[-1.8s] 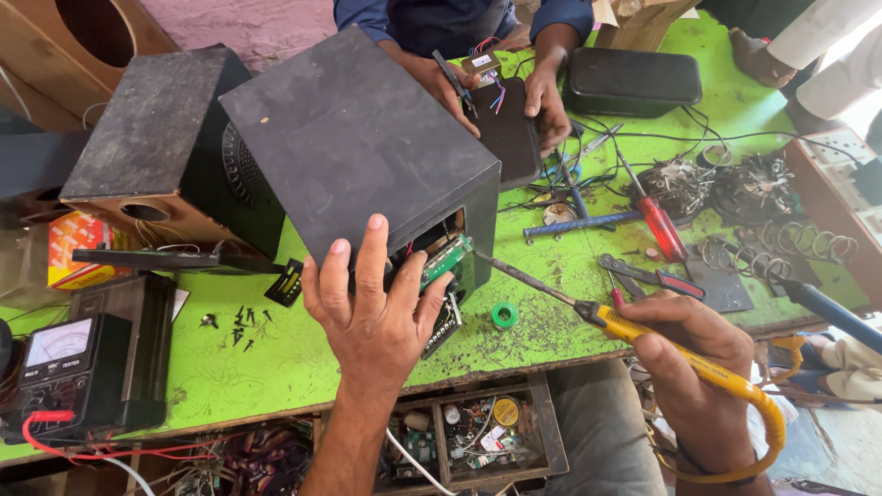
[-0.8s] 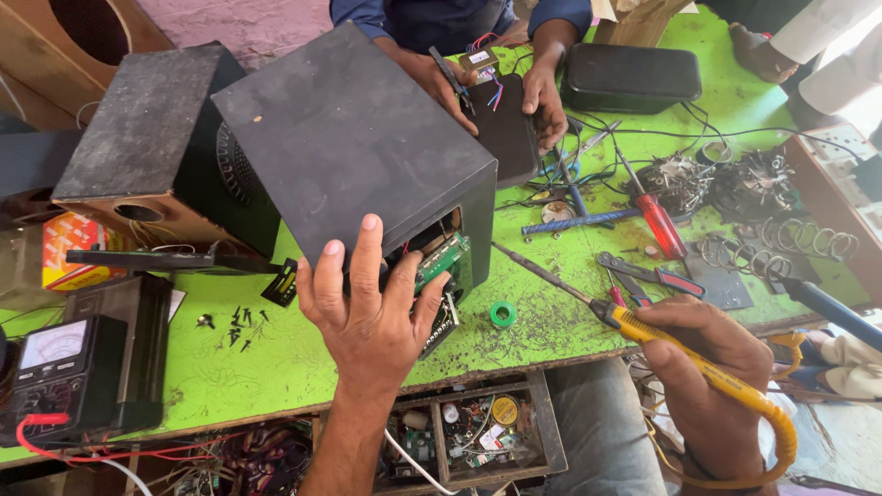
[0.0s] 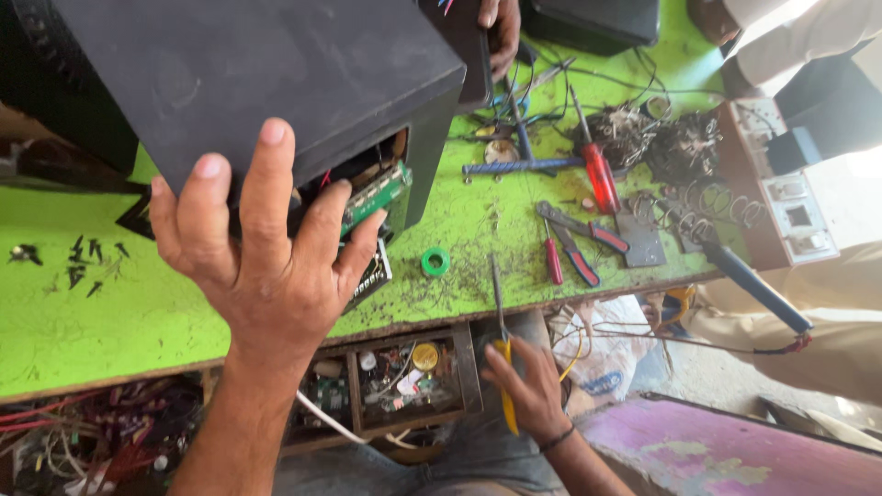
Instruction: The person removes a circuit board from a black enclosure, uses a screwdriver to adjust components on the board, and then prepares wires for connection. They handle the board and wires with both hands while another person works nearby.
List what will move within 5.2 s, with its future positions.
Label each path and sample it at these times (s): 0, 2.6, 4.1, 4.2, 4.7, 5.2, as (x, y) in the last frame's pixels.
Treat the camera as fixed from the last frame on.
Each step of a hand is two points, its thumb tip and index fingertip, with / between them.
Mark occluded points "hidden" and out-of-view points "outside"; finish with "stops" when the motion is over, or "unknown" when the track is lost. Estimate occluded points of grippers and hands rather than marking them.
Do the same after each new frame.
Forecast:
yellow soldering iron: (504, 355) hidden (780, 241) stops
narrow green circuit board: (373, 197) (381, 199) (396, 203) (395, 203) (393, 204) (365, 213)
left hand: (381, 219)/(334, 198) (374, 226)/(348, 224) (355, 238)/(341, 231) (353, 237)/(339, 235) (365, 237)/(345, 212) (367, 247)/(331, 226)

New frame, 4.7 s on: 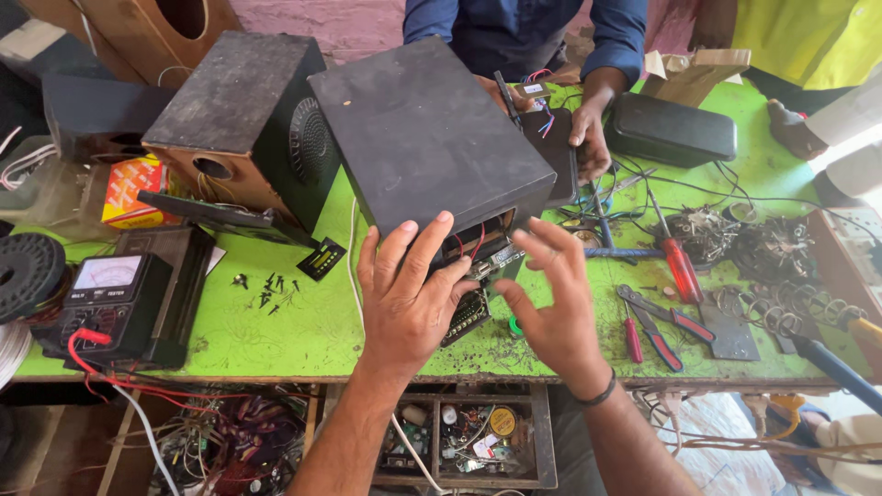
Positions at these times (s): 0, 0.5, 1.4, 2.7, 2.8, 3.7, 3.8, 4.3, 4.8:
narrow green circuit board: (498, 263) (480, 266) (482, 269) (479, 268) (479, 269) (482, 267) (481, 270) (475, 285) (472, 283)
left hand: (475, 285)/(465, 265) (477, 291)/(455, 273) (474, 279)/(453, 270) (468, 266)/(453, 264) (467, 265)/(453, 261) (466, 273)/(452, 270) (458, 275)/(452, 269) (469, 297)/(444, 290) (462, 288)/(454, 286)
right hand: (503, 281)/(515, 242) (493, 277)/(487, 266) (494, 277)/(485, 263) (489, 276)/(481, 260) (486, 276)/(480, 260) (490, 280)/(484, 256) (488, 284)/(482, 259) (482, 294)/(479, 271) (478, 291)/(475, 269)

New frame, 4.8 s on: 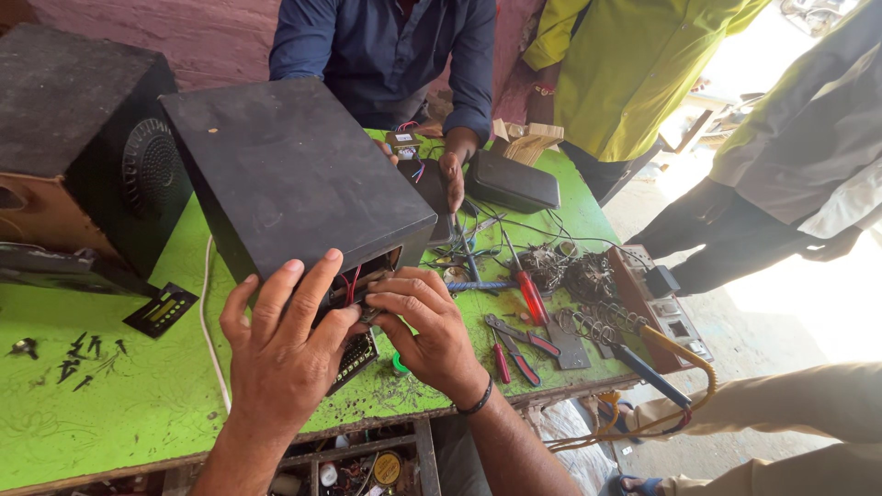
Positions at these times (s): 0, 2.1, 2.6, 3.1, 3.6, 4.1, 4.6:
narrow green circuit board: (365, 313) hidden (392, 286) stops
right hand: (373, 320)/(370, 298) (429, 356)/(435, 355) (433, 356)/(438, 355) (439, 352)/(445, 356) (438, 351)/(443, 352) (442, 355)/(448, 361) (518, 392)/(512, 404)

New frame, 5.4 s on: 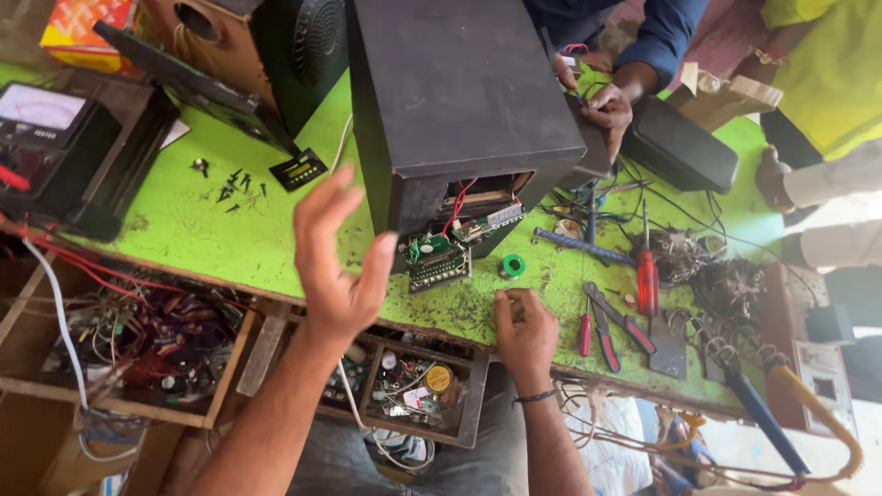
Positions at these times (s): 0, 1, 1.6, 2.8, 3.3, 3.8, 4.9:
narrow green circuit board: (491, 223) (491, 223) (491, 223) (491, 223) (491, 223) (500, 207) (482, 197)
green circuit module with silver faceplate: (438, 265) (402, 274) (419, 274) (425, 275) (449, 278) stops
left hand: (392, 230)/(361, 186) (400, 305)/(380, 273) (422, 318)/(398, 279) (390, 298)/(397, 281) (439, 279)/(426, 251) (476, 213)/(474, 196) (457, 212)/(456, 199)
right hand: (499, 295)/(505, 301) (499, 293)/(505, 299) (501, 294)/(507, 301) (501, 292)/(506, 300) (500, 293)/(506, 298) (498, 294)/(504, 299) (496, 208)/(504, 184)

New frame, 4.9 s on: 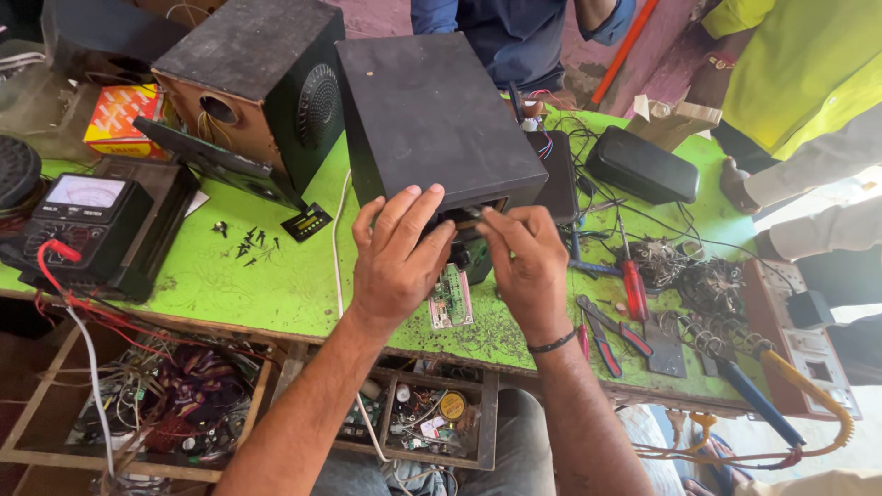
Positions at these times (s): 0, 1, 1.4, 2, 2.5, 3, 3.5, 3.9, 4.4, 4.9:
narrow green circuit board: (470, 220) (482, 216) (491, 217) hidden hidden hidden hidden hidden hidden hidden
left hand: (451, 237)/(449, 225) (454, 227)/(454, 221) (456, 227)/(454, 219) (459, 223)/(455, 221) (440, 227)/(446, 214) (440, 225)/(443, 216) (436, 224)/(444, 218) (427, 220)/(441, 215) (402, 217)/(418, 215) (400, 232)/(389, 188)
right hand: (484, 230)/(488, 209) (494, 216)/(500, 213) (485, 226)/(497, 224) (487, 206)/(490, 204) (483, 203)/(522, 188) (483, 195)/(542, 158) (486, 194)/(542, 160) (492, 207)/(546, 160) (507, 313)/(537, 280) (468, 332)/(472, 333)

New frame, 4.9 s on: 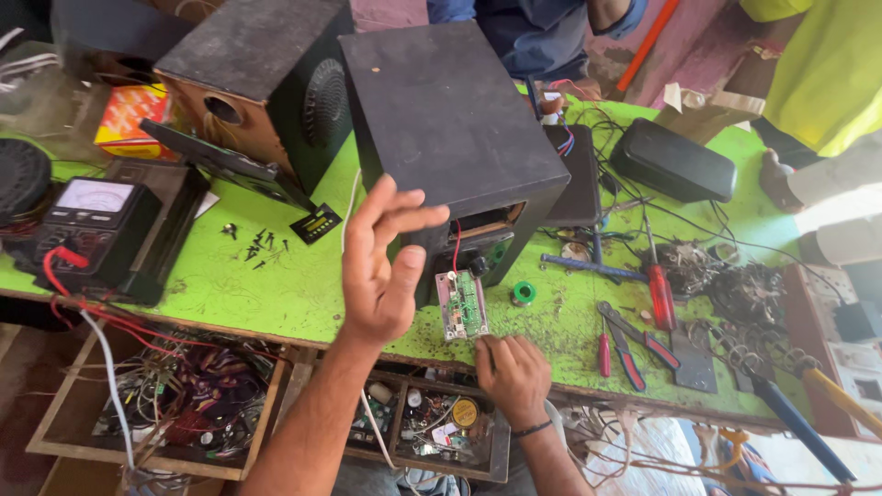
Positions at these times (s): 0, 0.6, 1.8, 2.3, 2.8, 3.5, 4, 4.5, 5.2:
green circuit module with silver faceplate: (462, 304) (462, 304) (462, 304) (462, 304) (479, 313) (431, 302) (421, 295) (425, 289) (437, 294)
left hand: (405, 247)/(394, 197) (401, 335)/(411, 361) (384, 337)/(412, 360) (437, 349)/(434, 327) (461, 332)/(460, 309) (426, 327)/(432, 309) (418, 317)/(435, 315) (401, 306)/(439, 326) (426, 321)/(452, 331)

